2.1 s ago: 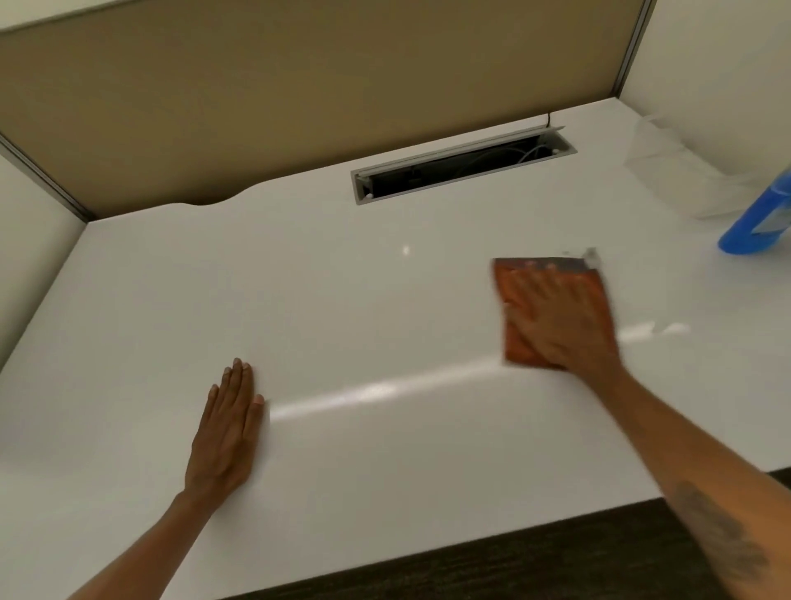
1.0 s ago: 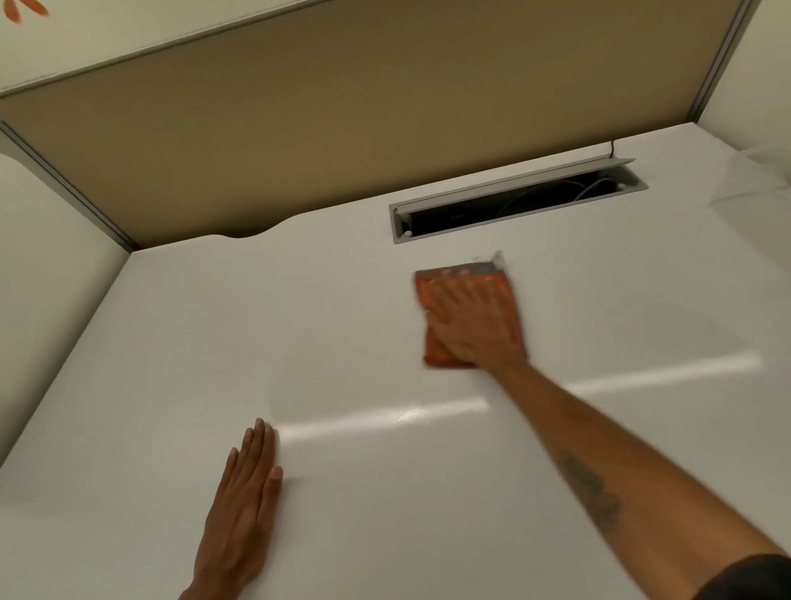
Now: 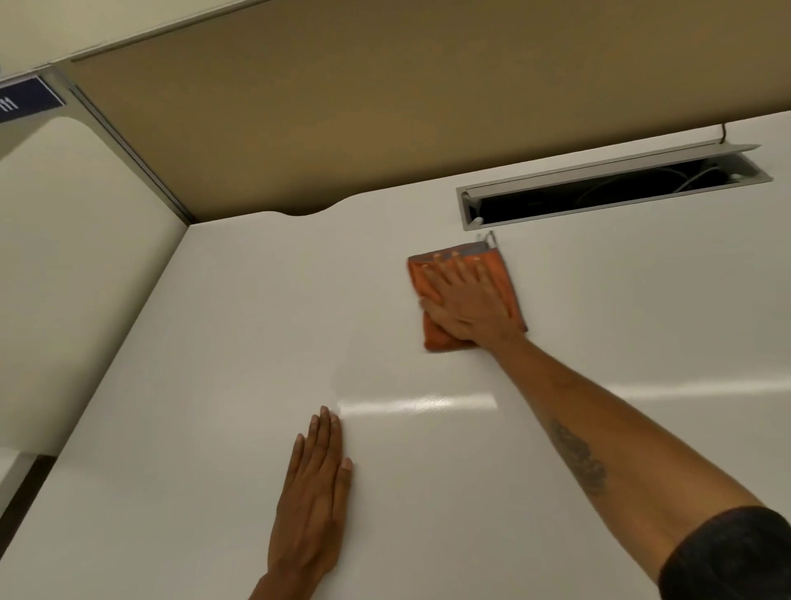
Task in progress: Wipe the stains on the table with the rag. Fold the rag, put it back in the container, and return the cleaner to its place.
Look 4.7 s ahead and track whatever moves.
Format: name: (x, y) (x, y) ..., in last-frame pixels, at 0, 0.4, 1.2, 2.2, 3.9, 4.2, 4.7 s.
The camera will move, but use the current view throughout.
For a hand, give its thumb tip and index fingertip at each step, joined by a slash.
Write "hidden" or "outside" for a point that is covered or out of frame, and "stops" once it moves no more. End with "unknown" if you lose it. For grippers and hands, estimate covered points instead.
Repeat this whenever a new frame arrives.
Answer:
orange rag with gray trim: (466, 297) (394, 357) (411, 590) outside outside outside outside
left hand: (343, 461)/(333, 415) (333, 461)/(317, 416) (339, 474)/(319, 426) (429, 475)/(399, 420) outside unknown
right hand: (421, 302)/(424, 270) (354, 375)/(347, 337) outside/(344, 533) outside unknown

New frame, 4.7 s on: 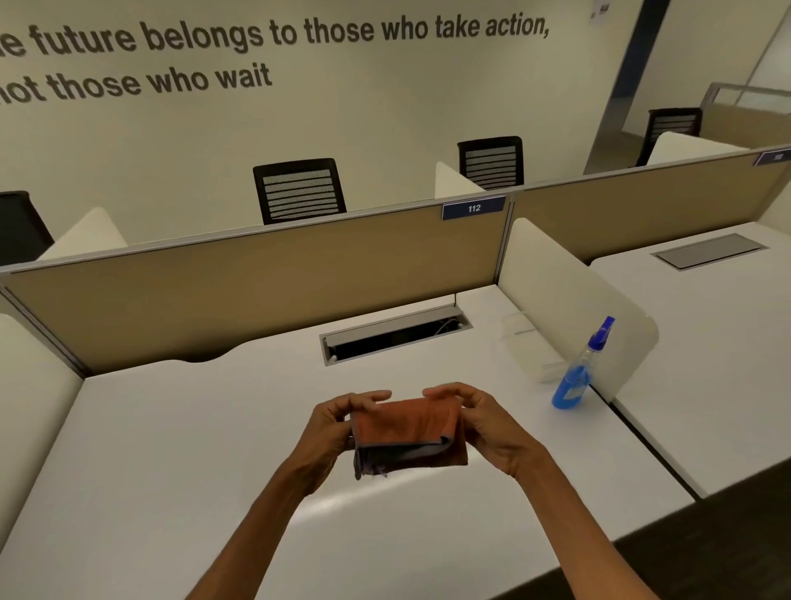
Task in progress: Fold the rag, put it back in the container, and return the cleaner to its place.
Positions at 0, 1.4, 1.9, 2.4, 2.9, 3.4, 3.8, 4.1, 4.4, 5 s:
orange rag with gray trim: (409, 435) (425, 424) (492, 381) (495, 371) (487, 376) (498, 367) (507, 371) (516, 365) (542, 330) (552, 335)
left hand: (369, 420)/(383, 411) (370, 395)/(400, 395) (472, 373)/(470, 373) (483, 373)/(474, 368) (477, 376)/(468, 372) (491, 368)/(484, 363) (496, 370)/(488, 365) (480, 366)/(477, 365) (458, 367)/(455, 363) (436, 391)/(430, 376)
right hand: (447, 409)/(431, 401) (452, 404)/(446, 396) (515, 362)/(515, 353) (521, 365)/(511, 369) (513, 369)/(507, 372) (506, 367)/(502, 373) (510, 373)/(525, 375) (524, 357)/(540, 362) (548, 326)/(567, 329) (564, 321)/(573, 331)

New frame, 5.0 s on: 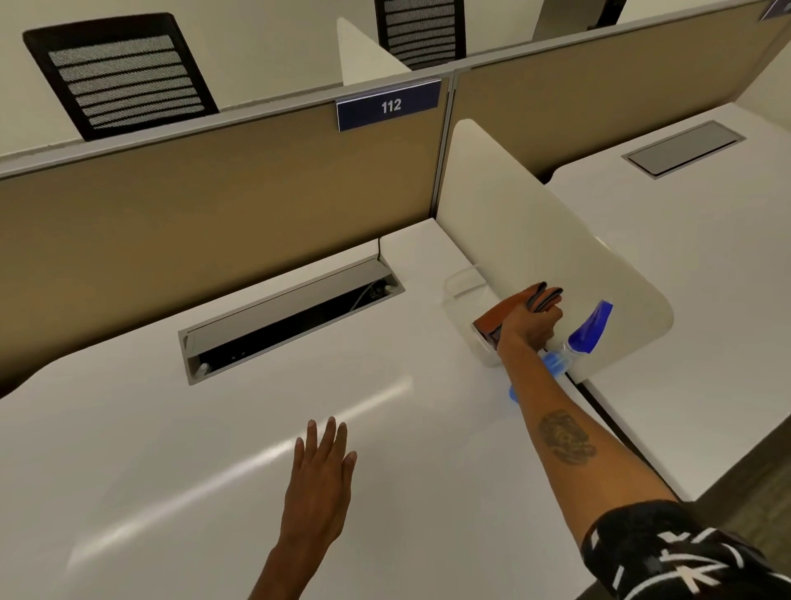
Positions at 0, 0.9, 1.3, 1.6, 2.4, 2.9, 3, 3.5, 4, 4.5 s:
orange rag with gray trim: (514, 315) (508, 329) (511, 335) (515, 339) stops
blue cleaner spray bottle: (559, 359) (559, 359) (559, 359) (559, 359) (559, 359) (556, 358) (558, 359) (577, 288) (507, 265) (497, 275)
left hand: (345, 447)/(337, 415) (354, 463)/(342, 428) (368, 461)/(358, 426) (368, 463)/(353, 419) (370, 521)/(346, 448) (373, 525)/(341, 452) (376, 510)/(342, 448) (378, 485)/(349, 433) (365, 471)/(338, 415) (375, 425)/(354, 389)
right hand: (531, 295)/(542, 305) (510, 308)/(535, 310) (496, 329)/(514, 321) (502, 327)/(507, 327) (552, 374)/(593, 362) (555, 353)/(576, 342) (557, 353)/(577, 343) (576, 268)/(599, 257) (505, 252)/(522, 244) (494, 263)/(509, 255)

